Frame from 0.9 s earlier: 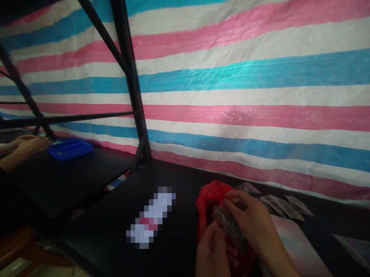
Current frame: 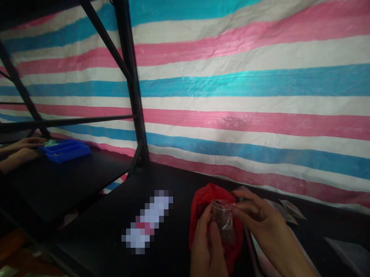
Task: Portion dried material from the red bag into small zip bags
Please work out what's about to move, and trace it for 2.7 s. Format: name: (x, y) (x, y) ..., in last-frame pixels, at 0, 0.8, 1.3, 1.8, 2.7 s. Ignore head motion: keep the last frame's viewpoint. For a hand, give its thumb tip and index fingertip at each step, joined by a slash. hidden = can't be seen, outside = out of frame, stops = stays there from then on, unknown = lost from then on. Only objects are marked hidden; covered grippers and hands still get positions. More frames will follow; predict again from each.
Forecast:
small clear zip bag: (224, 221) (257, 234) (265, 232) (267, 233) (269, 233)
left hand: (215, 217)/(210, 208) (252, 214)/(244, 217) (267, 215)/(256, 217) (263, 214)/(258, 215) (272, 217)/(267, 218)
right hand: (231, 207)/(231, 195) (264, 215)/(266, 201) (268, 213)/(268, 200) (269, 215)/(271, 201) (268, 216)/(269, 205)

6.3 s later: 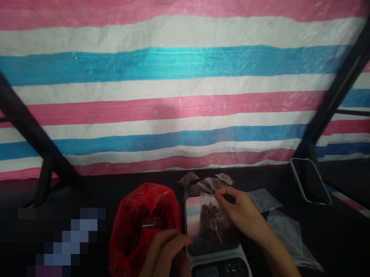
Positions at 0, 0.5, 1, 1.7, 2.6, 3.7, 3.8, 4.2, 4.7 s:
small clear zip bag: (211, 218) (182, 210) (174, 209) (165, 210) (155, 216) (181, 200) (187, 201) (205, 212) (205, 217)
right hand: (216, 192)/(213, 201) (179, 214)/(180, 201) (173, 199)/(185, 196) (151, 214)/(153, 211) (142, 210)/(152, 203) (180, 197)/(180, 196) (190, 196)/(188, 190) (213, 197)/(215, 213) (225, 192)/(222, 197)

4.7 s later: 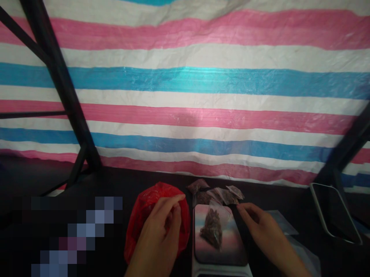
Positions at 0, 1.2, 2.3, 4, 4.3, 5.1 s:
small clear zip bag: (214, 226) (210, 227) (181, 224) (250, 209) stops
small clear zip bag: (282, 222) (282, 222) (282, 222) (272, 221) (252, 222) (177, 226)
left hand: (179, 203)/(185, 198) (177, 204)/(183, 198) (175, 209)/(183, 213) (132, 192)/(147, 191) (160, 204)/(168, 195) (170, 234)/(172, 203)
right hand: (237, 204)/(233, 210) (217, 212)/(220, 219) (178, 204)/(190, 191) (269, 221)/(266, 220) unknown

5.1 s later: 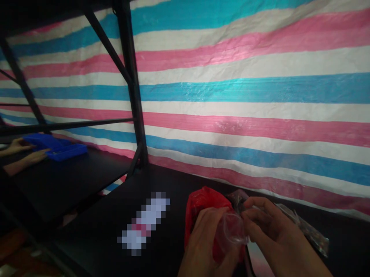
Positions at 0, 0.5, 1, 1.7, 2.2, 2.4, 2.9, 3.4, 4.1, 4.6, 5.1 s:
small clear zip bag: (232, 233) (191, 254) (190, 251) (187, 247) (187, 238) (187, 236) (191, 228) (187, 222) (185, 212) (204, 225) (197, 222)
small clear measuring cup: (210, 226) (210, 226) (208, 230) (216, 236) (214, 232) (211, 230) (219, 226) (218, 225) (217, 214) (209, 216) (203, 213)
left hand: (232, 240)/(229, 209) (201, 259)/(198, 265) unknown
right hand: (236, 216)/(239, 205) (223, 253)/(209, 245) (223, 245)/(211, 247) (229, 249)/(210, 238) (225, 244)/(206, 229) (221, 244)/(204, 229) (230, 237)/(213, 223) (226, 235)/(210, 220) (220, 220)/(212, 206) (218, 225)/(196, 208) (212, 221)/(193, 205)

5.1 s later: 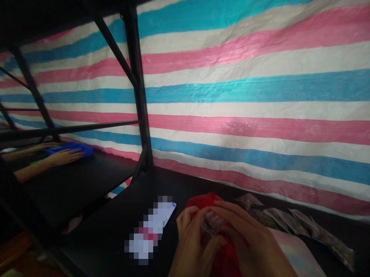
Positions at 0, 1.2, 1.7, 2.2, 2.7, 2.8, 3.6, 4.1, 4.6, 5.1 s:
small clear zip bag: (208, 229) hidden (201, 225) (198, 220) (201, 220) (201, 220) (202, 218) (200, 223) stops
small clear measuring cup: (214, 220) (216, 253) (230, 227) (233, 229) (233, 229) (233, 228) (224, 213) (206, 219) (204, 220) (219, 206)
red plastic bag of dried material: (213, 229) hidden (224, 238) (227, 235) (227, 238) (227, 238) (218, 225) stops
right hand: (225, 229)/(204, 211) (224, 267)/(203, 249) (242, 236)/(224, 225) (241, 240)/(226, 226) (235, 237)/(221, 224) (234, 237)/(221, 222) (226, 224)/(217, 206) (218, 231)/(198, 207) (221, 228)/(196, 215) (229, 213)/(214, 200)

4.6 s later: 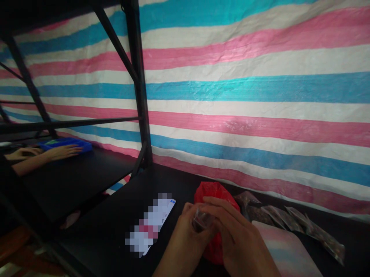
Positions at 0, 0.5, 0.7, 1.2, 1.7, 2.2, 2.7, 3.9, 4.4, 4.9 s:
small clear zip bag: (201, 222) (202, 220) (183, 208) (196, 225) (189, 221) (183, 215) (182, 216) (203, 217) (210, 223) (193, 213)
small clear measuring cup: (203, 215) (219, 202) (233, 201) (227, 218) (223, 231) (212, 228) (211, 229) (223, 212) (215, 218) (225, 201)
red plastic bag of dried material: (215, 219) (215, 219) (215, 219) (213, 220) (220, 228) (217, 226) (216, 227) (219, 222) stops
left hand: (221, 222)/(217, 218) (221, 224)/(220, 205) (202, 202)/(202, 195) (206, 229)/(202, 228) (193, 228)/(198, 221) (197, 219)/(194, 217) (196, 222)/(192, 218) (215, 214)/(212, 213) (223, 221)/(217, 208) (208, 205)/(203, 203)
right hand: (220, 223)/(196, 211) (229, 208)/(214, 196) (236, 203)/(225, 194) (225, 255)/(205, 239) (237, 242)/(215, 222) (224, 238)/(207, 222) (221, 241)/(205, 222) (227, 221)/(218, 206) (229, 230)/(201, 208) (229, 209)/(216, 196)

